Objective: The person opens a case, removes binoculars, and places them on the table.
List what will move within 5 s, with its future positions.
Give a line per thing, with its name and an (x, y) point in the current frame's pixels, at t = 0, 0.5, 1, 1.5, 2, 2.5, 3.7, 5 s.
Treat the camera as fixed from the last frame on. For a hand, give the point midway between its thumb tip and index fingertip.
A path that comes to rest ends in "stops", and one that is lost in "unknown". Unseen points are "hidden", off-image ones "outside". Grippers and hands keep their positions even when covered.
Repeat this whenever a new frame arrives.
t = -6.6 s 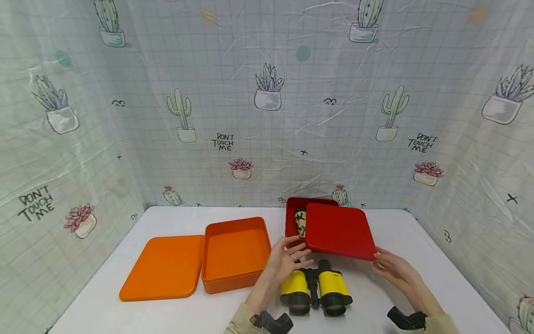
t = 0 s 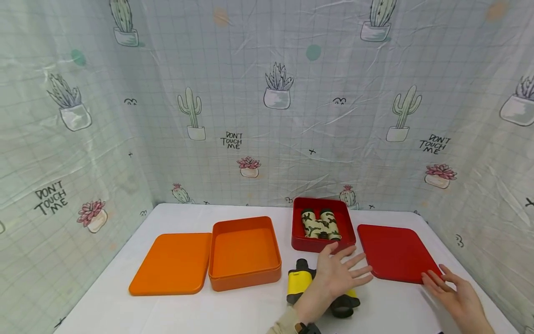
left hand: (347, 246) (331, 249) (313, 253) (303, 258) (304, 257) (307, 256) unknown
right hand: (445, 266) (427, 258) (404, 254) (377, 246) (355, 243) (345, 239) (320, 228) (317, 229)

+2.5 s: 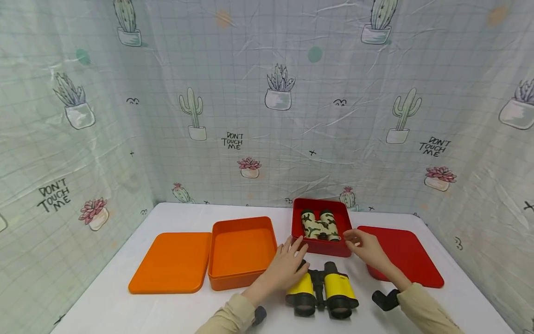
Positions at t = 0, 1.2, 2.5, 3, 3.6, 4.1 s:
right hand: (344, 240) (319, 228) (317, 230) (317, 230) (318, 229) (318, 224)

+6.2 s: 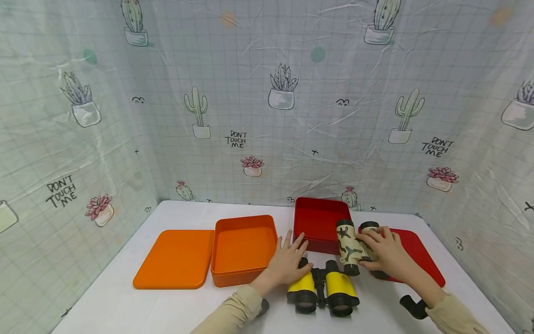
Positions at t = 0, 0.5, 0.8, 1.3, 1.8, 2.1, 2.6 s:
camouflage binoculars: (360, 248) (371, 264) (377, 275) (382, 291) (382, 302) stops
right hand: (357, 251) (367, 268) (372, 279) (377, 298) (377, 311) stops

